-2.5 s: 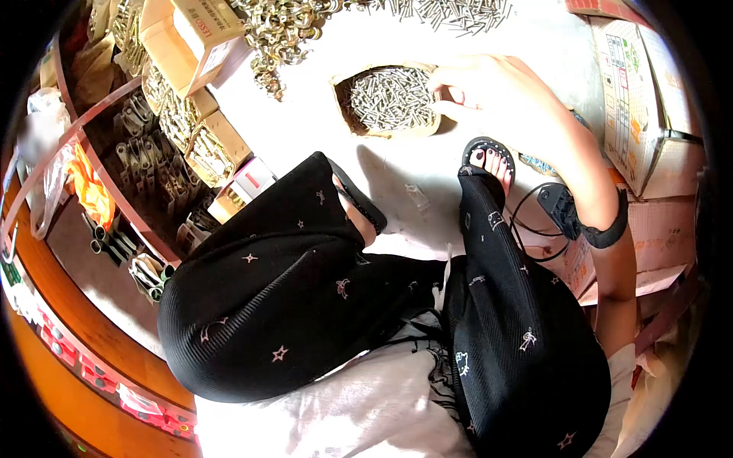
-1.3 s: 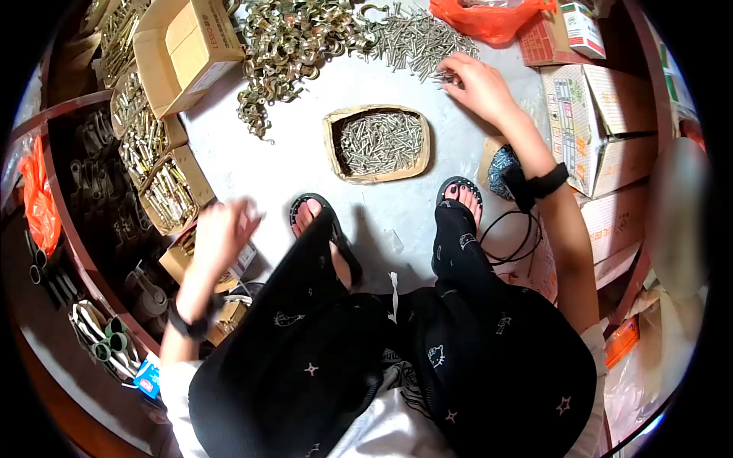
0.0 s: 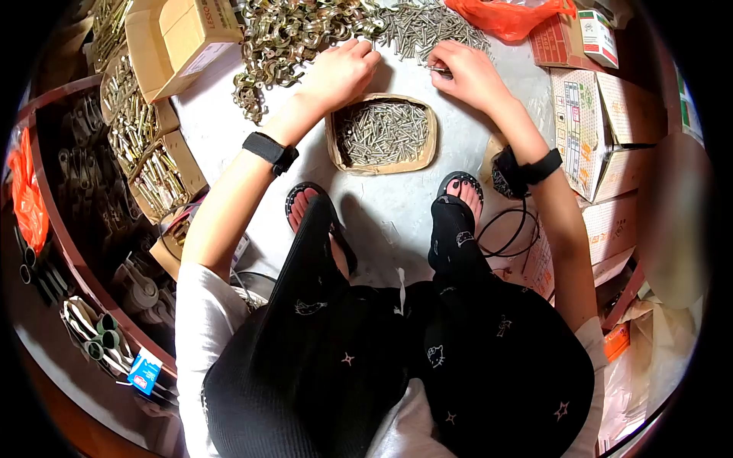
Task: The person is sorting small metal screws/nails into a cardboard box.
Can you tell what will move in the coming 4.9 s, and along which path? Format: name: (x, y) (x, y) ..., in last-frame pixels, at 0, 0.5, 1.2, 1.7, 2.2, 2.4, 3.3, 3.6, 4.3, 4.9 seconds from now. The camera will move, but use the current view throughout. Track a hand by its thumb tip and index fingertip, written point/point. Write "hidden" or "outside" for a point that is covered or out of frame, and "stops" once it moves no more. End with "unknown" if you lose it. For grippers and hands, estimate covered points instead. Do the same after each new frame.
small bunch of silver screws: (442, 72) (418, 116) (430, 94) (407, 113) (436, 51) (436, 47) (437, 88) (437, 86) (437, 81) (430, 68)
silver screw: hidden hidden hidden hidden (406, 64) (403, 83) hidden hidden hidden hidden
left hand: (371, 66)/(368, 60) (404, 49)/(396, 48) (398, 62)/(391, 55) (399, 56)/(403, 44) (396, 64)/(401, 59) (382, 89)/(391, 84) (375, 75)/(380, 63) (381, 52)/(398, 41) (380, 53)/(390, 47) (386, 131)/(390, 116)
right hand: (438, 73)/(437, 61) (396, 121)/(394, 113) (399, 93)/(412, 93) (390, 116)/(397, 105) (433, 47)/(433, 37) (433, 46)/(434, 40) (434, 88)/(425, 75) (429, 92)/(425, 82) (423, 85)/(425, 82) (419, 63)/(426, 62)

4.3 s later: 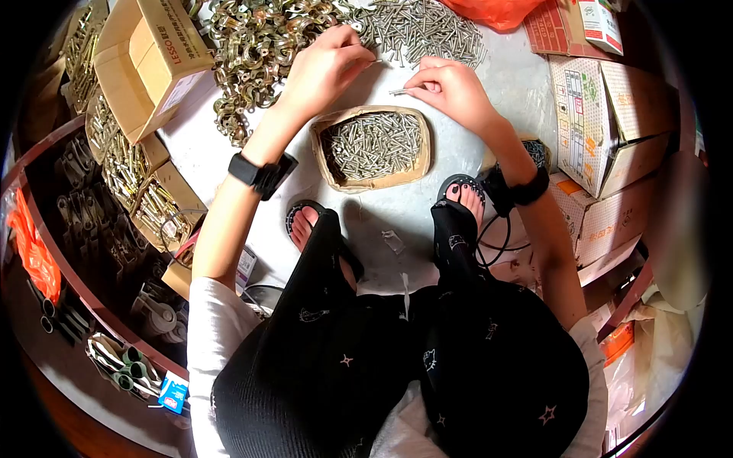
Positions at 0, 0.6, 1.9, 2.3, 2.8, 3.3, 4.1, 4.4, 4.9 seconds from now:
small bunch of silver screws: (425, 87) (417, 70) (405, 59) (418, 112) (423, 70) (418, 77) (436, 69) (433, 71) (443, 112)
left hand: (359, 64)/(369, 56) (373, 154)/(377, 135) (372, 89)/(365, 80) (369, 55)/(366, 48) (370, 133)/(374, 125) (359, 75)/(354, 69) (371, 135)/(376, 110) (365, 96)/(365, 81) (409, 55)/(403, 45)
right hand: (411, 93)/(412, 89) (405, 67)/(412, 64) (399, 56)/(404, 58) (400, 117)/(399, 114) (414, 72)/(409, 58) (404, 75)/(408, 70) (427, 65)/(423, 58) (419, 72)/(417, 67) (419, 109)/(415, 101)

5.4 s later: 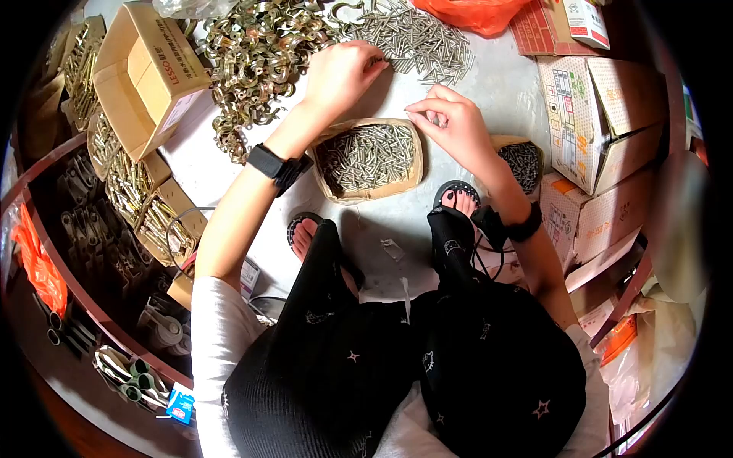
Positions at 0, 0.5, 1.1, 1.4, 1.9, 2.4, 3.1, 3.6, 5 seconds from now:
small bunch of silver screws: (436, 118) (450, 85) (446, 58) (409, 134) (433, 43) (407, 125) (426, 53) (442, 57) (454, 54)
left hand: (387, 62)/(383, 55) (382, 70)/(385, 65) (382, 97)/(377, 87) (375, 42)/(379, 30) (375, 88)/(379, 84) (380, 58)/(375, 44) (393, 102)/(393, 93) (384, 75)/(381, 63) (377, 170)/(378, 154)
right hand: (413, 114)/(411, 108) (426, 79)/(428, 75) (430, 50)/(432, 49) (393, 132)/(393, 126) (423, 39)/(428, 28) (381, 129)/(387, 118) (415, 49)/(421, 37) (419, 48)/(423, 45) (440, 45)/(450, 47)

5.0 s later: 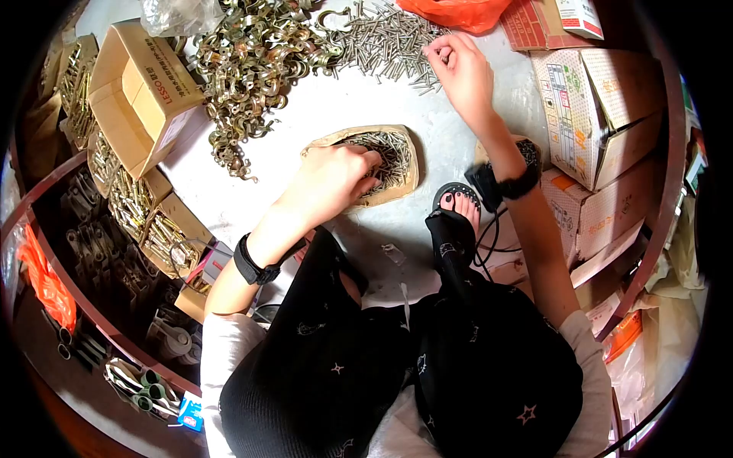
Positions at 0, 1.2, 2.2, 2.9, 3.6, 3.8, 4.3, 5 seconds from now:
small bunch of silver screws: (443, 55) (439, 79) (437, 82) (432, 84) (407, 146) (424, 93) (430, 60) (404, 105)
left hand: (371, 178)/(371, 162) (354, 133)/(351, 120) (379, 73)/(380, 66) (360, 173)/(366, 155) (375, 72)/(366, 67) (371, 75)/(365, 71) (366, 116)/(360, 107) (354, 67)/(358, 57)
right hand: (428, 46)/(438, 47) (422, 76)/(428, 69) (423, 80)/(430, 75) (423, 85)/(424, 73) (389, 147)/(391, 141) (411, 93)/(413, 90) (422, 56)/(419, 47) (394, 108)/(392, 96)

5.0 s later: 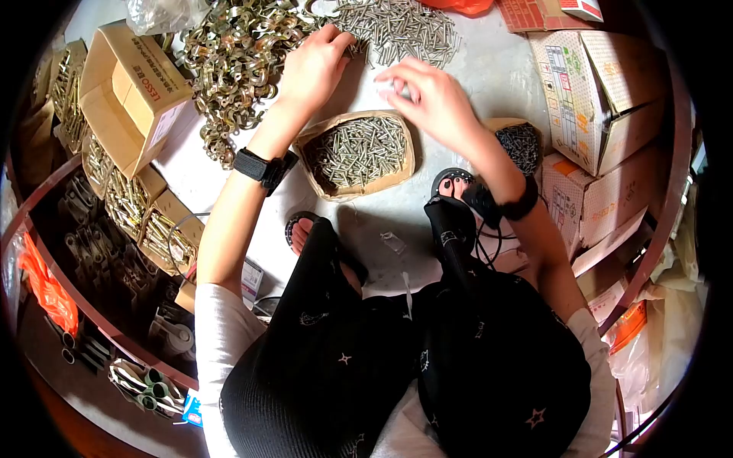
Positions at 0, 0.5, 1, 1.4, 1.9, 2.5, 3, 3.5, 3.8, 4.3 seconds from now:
small bunch of silver screws: (397, 88) (380, 55) (380, 90) (380, 124) hidden hidden hidden hidden hidden hidden
small bunch of silver screws: hidden hidden hidden hidden hidden (402, 43) (374, 147) (397, 88) (396, 49) (396, 57)
left hand: (344, 52)/(348, 42) (347, 61)/(348, 54) (339, 60)/(338, 53) (328, 75)/(331, 67) (363, 126)/(359, 109) (354, 43)/(352, 38) (322, 90)/(321, 86) (346, 163)/(347, 147) (358, 65)/(356, 53) (352, 50)/(350, 45)
right hand: (387, 92)/(384, 80) (381, 55)/(375, 48) (379, 55)/(377, 49) (372, 130)/(371, 123) (377, 40)/(388, 29) (391, 41)/(392, 36) (367, 154)/(373, 148) (382, 92)/(381, 82) (398, 47)/(393, 40) (390, 56)/(388, 50)

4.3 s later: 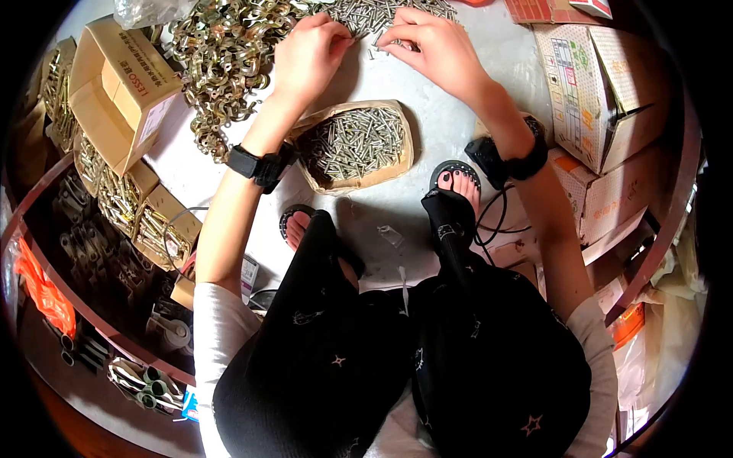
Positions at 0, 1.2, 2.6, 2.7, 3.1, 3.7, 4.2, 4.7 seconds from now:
silver screw: (354, 40) (351, 84) hidden hidden hidden hidden hidden hidden
small bunch of silver screws: (395, 45) (384, 55) (392, 62) (387, 100) (409, 57) (407, 57) (373, 153) hidden
left hand: (348, 37)/(345, 32) (336, 93)/(342, 84) (341, 45)/(347, 36) (341, 43)/(348, 34) (338, 46)/(350, 38) (336, 130)/(349, 121) (325, 111)/(318, 108) (330, 79)/(324, 74)
right hand: (388, 43)/(386, 37) (371, 59)/(380, 49) (378, 71)/(378, 66) (369, 123)/(370, 114) (392, 55)/(400, 51) (393, 56)/(396, 54) (359, 149)/(358, 139) (433, 63)/(431, 53)

